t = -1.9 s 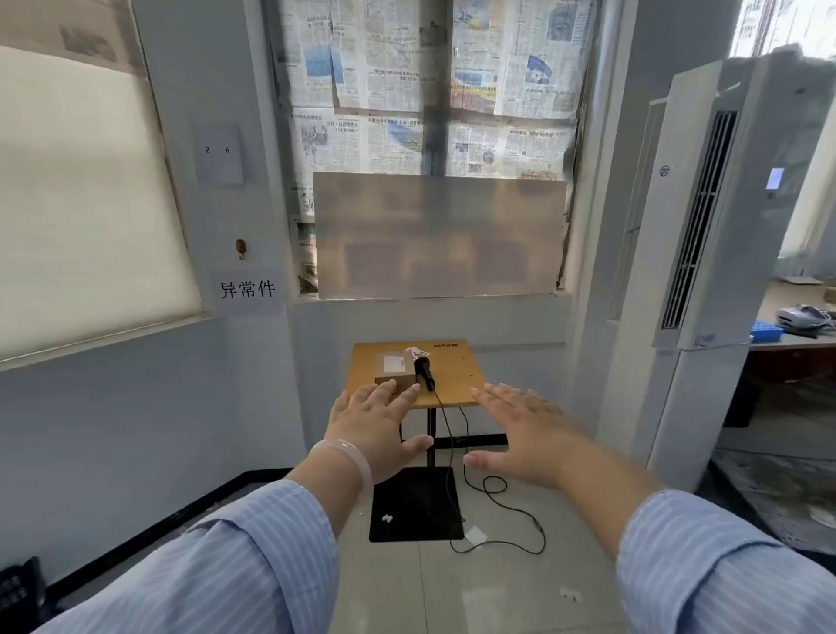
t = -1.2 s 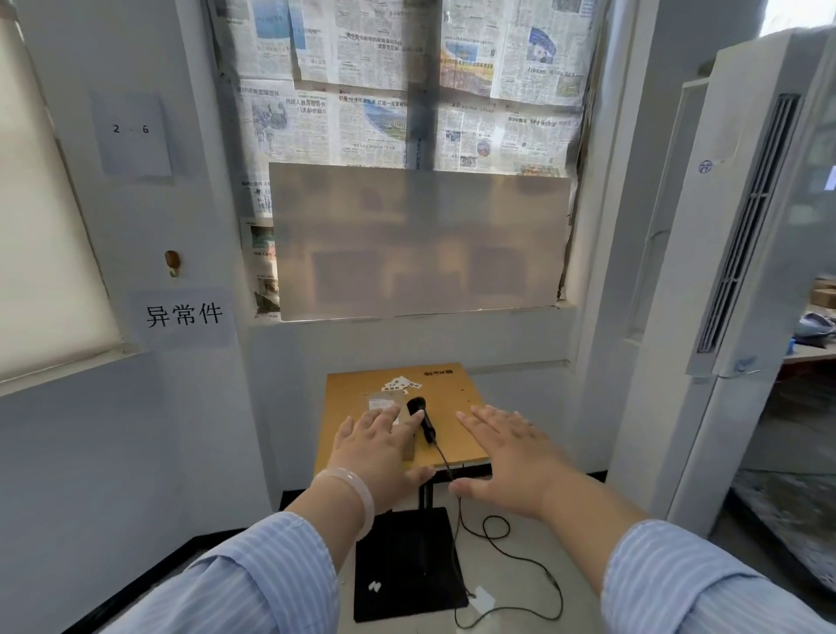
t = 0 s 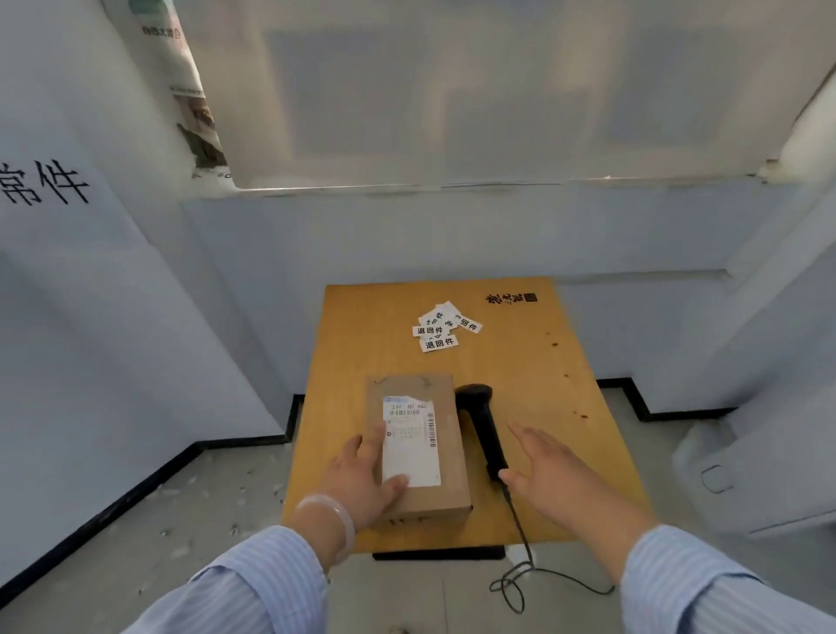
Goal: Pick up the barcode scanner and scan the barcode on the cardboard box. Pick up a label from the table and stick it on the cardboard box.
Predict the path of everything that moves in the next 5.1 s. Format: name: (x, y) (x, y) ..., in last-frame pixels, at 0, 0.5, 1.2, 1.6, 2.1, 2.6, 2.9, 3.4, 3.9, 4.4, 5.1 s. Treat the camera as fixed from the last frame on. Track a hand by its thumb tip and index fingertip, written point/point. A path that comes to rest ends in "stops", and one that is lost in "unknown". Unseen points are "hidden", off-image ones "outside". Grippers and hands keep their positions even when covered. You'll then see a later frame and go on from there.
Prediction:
brown cardboard box: (418, 447) (428, 411) (450, 374) (452, 379) (449, 403) (461, 437) stops
black barcode scanner: (483, 426) (487, 423) (508, 370) (508, 371) (528, 396) (525, 446) stops
white label with black characters: (439, 344) (439, 344) (439, 344) (439, 344) (439, 344) (439, 344) (439, 344) (439, 344) (438, 340) (446, 335) (463, 299)
left hand: (404, 472)/(378, 419) (423, 433)/(394, 382) (455, 401)/(421, 345) (458, 405)/(427, 348) (449, 426)/(417, 371) (462, 462)/(404, 394) (405, 375)/(384, 360) (420, 343)/(421, 340) (430, 349)/(423, 341) (427, 330)/(433, 331) (435, 302)/(440, 307)
right hand: (500, 466)/(512, 416) (470, 420)/(490, 368) (493, 368)/(511, 324) (495, 370)/(512, 328) (513, 384)/(536, 347) (508, 428)/(527, 399) (528, 394)/(540, 384) (480, 351)/(474, 346) (476, 350)/(471, 349) (458, 333)/(460, 321) (477, 300)/(479, 300)

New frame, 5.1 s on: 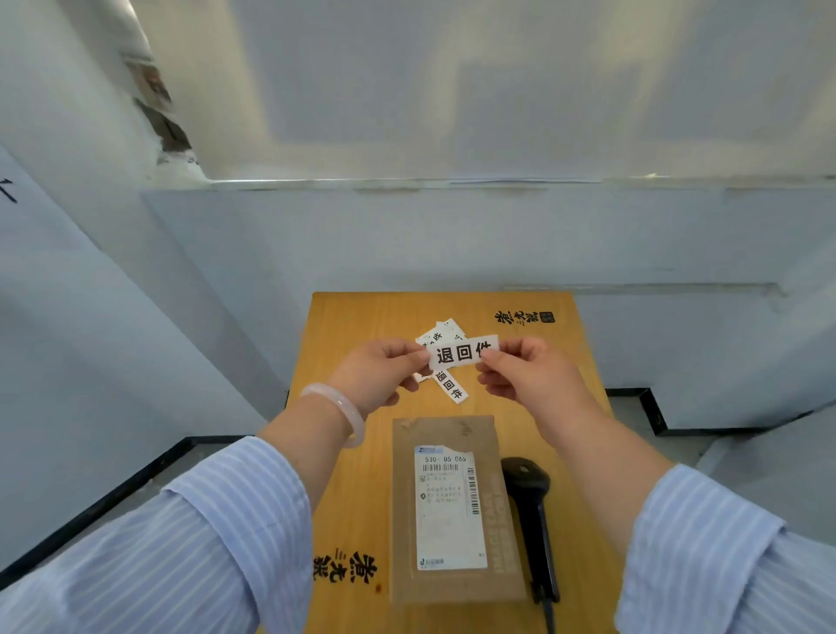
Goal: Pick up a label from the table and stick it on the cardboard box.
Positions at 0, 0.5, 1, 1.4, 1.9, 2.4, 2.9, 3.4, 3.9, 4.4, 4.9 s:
white label with black characters: (464, 352) (493, 376) (503, 388) (507, 392) (483, 411) (470, 429) (468, 429) (472, 425) (474, 447) (477, 452) (466, 430)
small white backing paper: hidden hidden hidden hidden hidden hidden hidden (458, 414) (353, 429) hidden hidden
left hand: (427, 353)/(434, 360) (443, 379)/(451, 384) (454, 388)/(463, 392) (459, 394)/(465, 401) (475, 403)/(470, 412) (467, 419)/(466, 429) (463, 414)/(464, 426) (460, 415)/(461, 428) (334, 438)/(333, 451) (401, 447)/(407, 437) (444, 421)/(448, 421)
right hand: (482, 352)/(485, 351) (515, 375)/(519, 370) (526, 385)/(529, 383) (530, 389)/(532, 381) (482, 412)/(490, 408) (466, 414)/(470, 421) (462, 412)/(466, 422) (481, 409)/(475, 424) (504, 433)/(501, 446) (497, 440)/(492, 453) (488, 415)/(497, 409)

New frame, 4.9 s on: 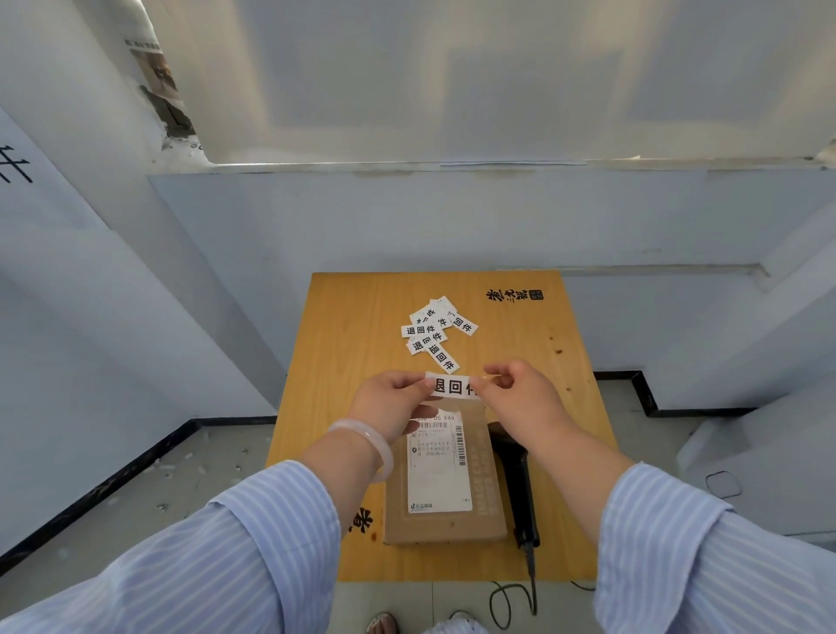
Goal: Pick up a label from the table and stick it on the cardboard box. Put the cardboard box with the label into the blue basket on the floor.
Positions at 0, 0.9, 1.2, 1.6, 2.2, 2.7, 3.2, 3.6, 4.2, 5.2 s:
brown cardboard box: (444, 468) (444, 468) (444, 468) (442, 461) (415, 398) (95, 533) hidden hidden outside outside
white label with black characters: (452, 386) (441, 395) (441, 397) (442, 395) (415, 325) (22, 442) hidden hidden hidden outside
left hand: (432, 377)/(435, 379) (420, 388)/(403, 388) (416, 390)/(401, 378) (432, 478)/(410, 409) (414, 432)/(370, 346) (117, 580)/outside unknown
right hand: (472, 373)/(482, 369) (459, 387)/(478, 388) (466, 386)/(483, 382) (446, 457)/(461, 404) (426, 429)/(441, 342) (123, 576)/(87, 451) unknown

